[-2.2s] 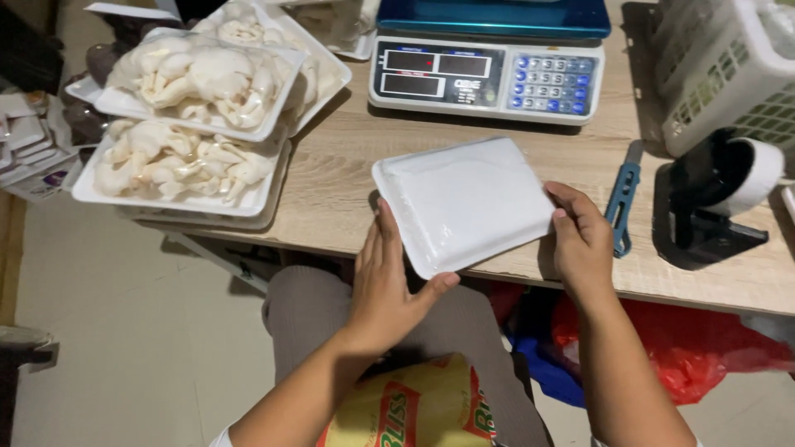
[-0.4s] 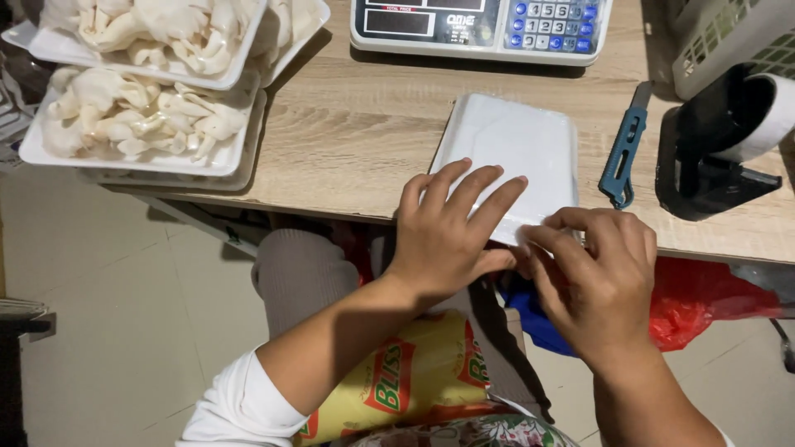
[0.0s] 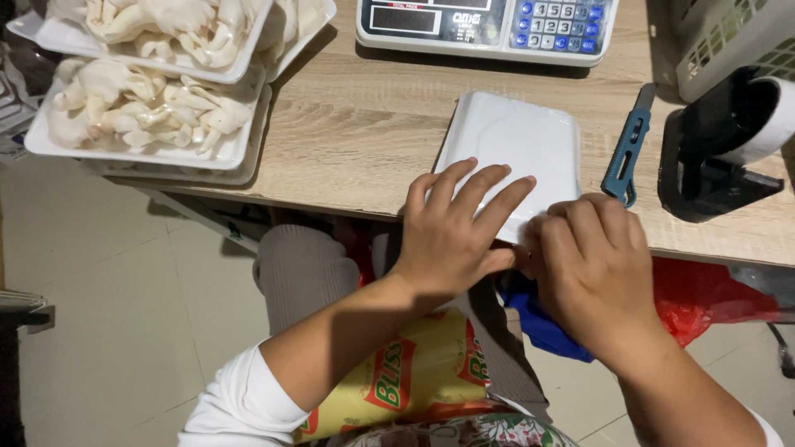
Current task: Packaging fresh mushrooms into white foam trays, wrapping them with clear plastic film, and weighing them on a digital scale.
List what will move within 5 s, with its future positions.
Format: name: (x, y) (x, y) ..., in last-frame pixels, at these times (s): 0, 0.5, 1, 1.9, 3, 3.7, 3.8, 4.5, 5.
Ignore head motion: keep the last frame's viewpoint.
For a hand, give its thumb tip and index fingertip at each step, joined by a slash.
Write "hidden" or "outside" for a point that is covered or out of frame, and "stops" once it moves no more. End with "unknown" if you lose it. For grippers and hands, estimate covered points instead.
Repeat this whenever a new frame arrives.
left hand: (521, 261)/(526, 182) (534, 232)/(525, 219) (540, 212)/(523, 214) (544, 202)/(537, 199) (485, 223)/(474, 214) (477, 189)/(469, 191) (475, 192)/(470, 195) (454, 183)/(456, 168) (449, 189)/(470, 174)
right hand: (531, 235)/(549, 229) (553, 227)/(549, 237) (576, 226)/(580, 241) (566, 207)/(573, 211) (534, 254)/(538, 205) (528, 255)/(537, 203) (529, 255)/(536, 203) (538, 256)/(547, 200) (565, 260)/(572, 175)

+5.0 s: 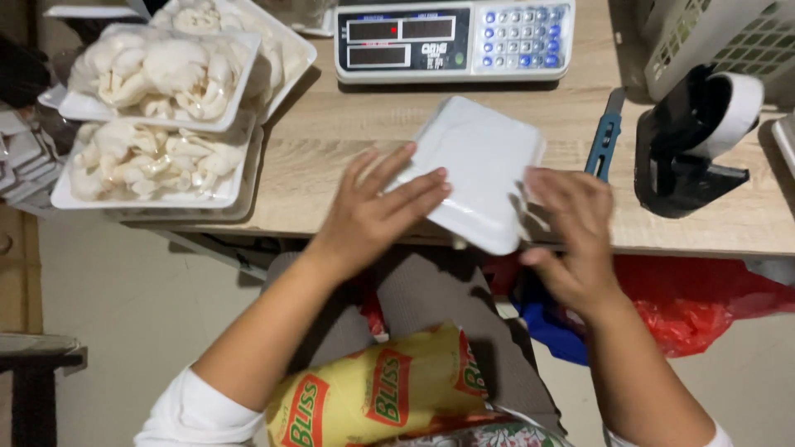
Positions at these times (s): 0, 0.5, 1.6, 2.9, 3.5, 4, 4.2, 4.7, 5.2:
film-wrapped white foam tray of mushrooms: (470, 171) (465, 148) (445, 151) (445, 151) (447, 150) (460, 153) (458, 157) (459, 163) (453, 164)
strip of clear tape: hidden hidden (724, 283) (396, 139) (375, 154) (385, 161) (389, 169) (402, 180) (400, 179)
left hand: (424, 203)/(441, 188) (429, 158)/(443, 132) (688, 198)/(675, 165) (363, 81)/(360, 81) (352, 103)/(353, 113) (364, 118)/(345, 108) (365, 119)/(341, 97) (372, 127)/(389, 113) (361, 119)/(389, 111)
right hand: (533, 262)/(536, 180) (743, 154)/(719, 158) (713, 325)/(708, 328) (442, 187)/(435, 209) (404, 193)/(386, 197) (416, 201)/(396, 206) (433, 206)/(411, 220) (443, 230)/(429, 252) (459, 239)/(452, 232)

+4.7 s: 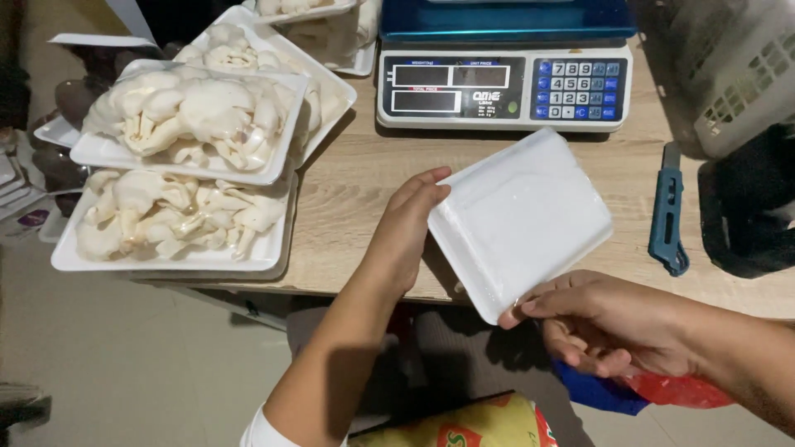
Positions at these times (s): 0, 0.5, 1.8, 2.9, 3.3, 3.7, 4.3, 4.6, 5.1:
film-wrapped white foam tray of mushrooms: (519, 223) (507, 222) (482, 209) (464, 204) stops
strip of clear tape: hidden hidden hidden hidden outside outside (769, 349) (774, 311) (588, 193)
left hand: (442, 190)/(452, 172) (429, 180)/(452, 169) (487, 211)/(453, 146) outside/(770, 249) outside/(771, 248) outside outside outside (585, 132)/(581, 136)
right hand: (524, 308)/(506, 331) (546, 321)/(535, 311) (692, 270)/(727, 239) outside outside (781, 407)/(761, 401) (734, 400)/(715, 395) (706, 344)/(677, 349) (618, 236)/(595, 243)

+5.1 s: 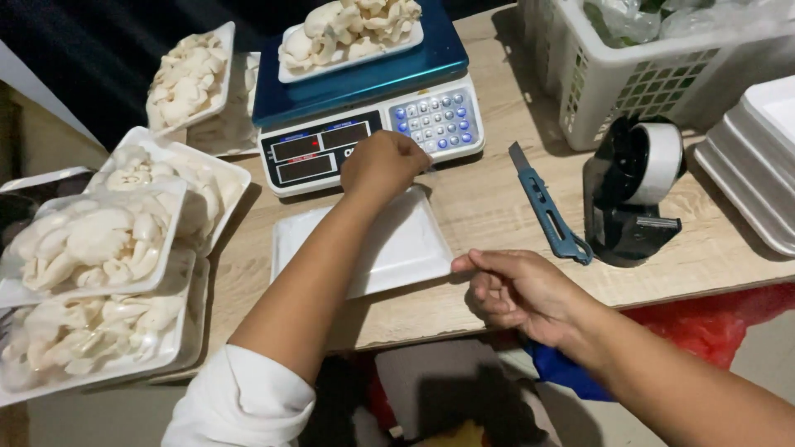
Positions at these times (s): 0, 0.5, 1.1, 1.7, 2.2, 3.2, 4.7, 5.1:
film-wrapped white foam tray of mushrooms: (363, 245) (363, 245) (363, 245) (363, 245) (355, 250) (342, 239) (334, 261) (345, 262)
strip of clear tape: (441, 217) (440, 220) (439, 223) (436, 229) (431, 234) (396, 225) hidden hidden
left hand: (425, 163)/(426, 167) (417, 173)/(412, 175) (415, 183)/(401, 179) (412, 192)/(409, 194) (412, 192)/(402, 189) (365, 165)/(356, 147) (388, 171)/(376, 169) (378, 188)/(363, 152)
right hand: (474, 251)/(456, 262) (465, 253)/(452, 267) (459, 258)/(453, 274) (451, 260)/(448, 279) (446, 273)/(440, 292) (415, 287)/(416, 310) (379, 352)/(364, 295) (421, 223)/(413, 198)

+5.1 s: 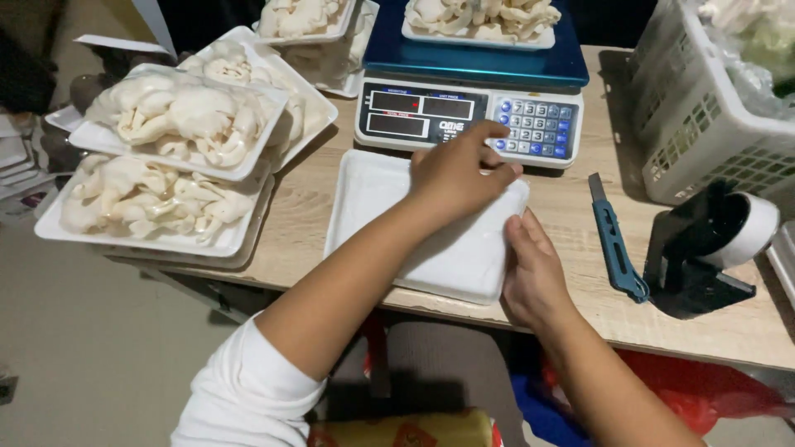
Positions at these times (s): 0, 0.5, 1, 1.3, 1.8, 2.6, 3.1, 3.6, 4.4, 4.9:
film-wrapped white foam tray of mushrooms: (425, 227) (430, 227) (429, 232) (445, 240) (377, 250) (285, 4) (244, 21) stops
unwrapped white foam tray of mushrooms: (479, 20) (479, 20) (479, 20) (479, 20) (479, 20) (479, 20) (479, 20) (479, 20) (481, 13) (504, 44)
left hand: (513, 166)/(502, 129) (336, 173)/(350, 174) (331, 172)/(355, 184) (267, 172)/(303, 151) (265, 186)/(346, 163) (369, 226)/(379, 214) (360, 222)/(372, 214) (368, 227)/(378, 217) (376, 234)/(387, 227) (375, 234)/(386, 227)
right hand: (517, 216)/(507, 191) (527, 217)/(510, 192) (479, 245)/(483, 216) (479, 293)/(505, 239) (461, 359)/(473, 258) (408, 2)/(399, 5) outside/(325, 1) outside/(384, 6) (544, 55)/(549, 43) (588, 86)/(587, 83)

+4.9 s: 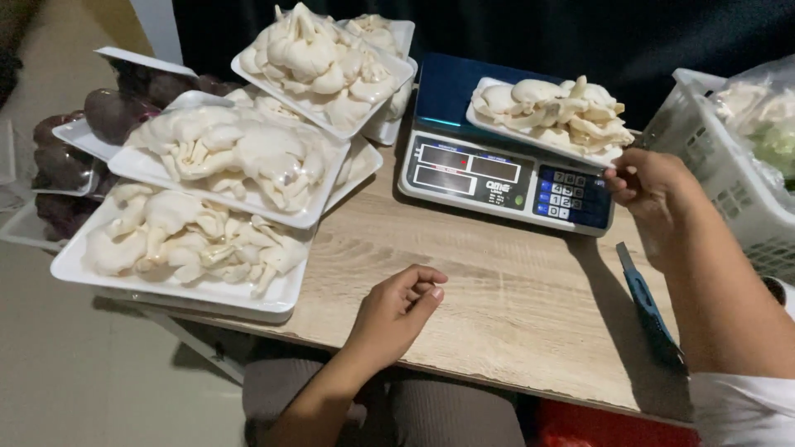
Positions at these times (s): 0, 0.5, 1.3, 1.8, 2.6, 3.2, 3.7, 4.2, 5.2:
unwrapped white foam tray of mushrooms: (548, 117) (554, 199) (524, 287) (535, 405) stops
left hand: (438, 292)/(445, 284) (422, 279)/(423, 253) (418, 278)/(392, 243) outside outside outside outside outside outside
right hand: (618, 162)/(618, 159) (631, 253)/(634, 255) (581, 320)/(574, 308) outside outside outside outside outside outside

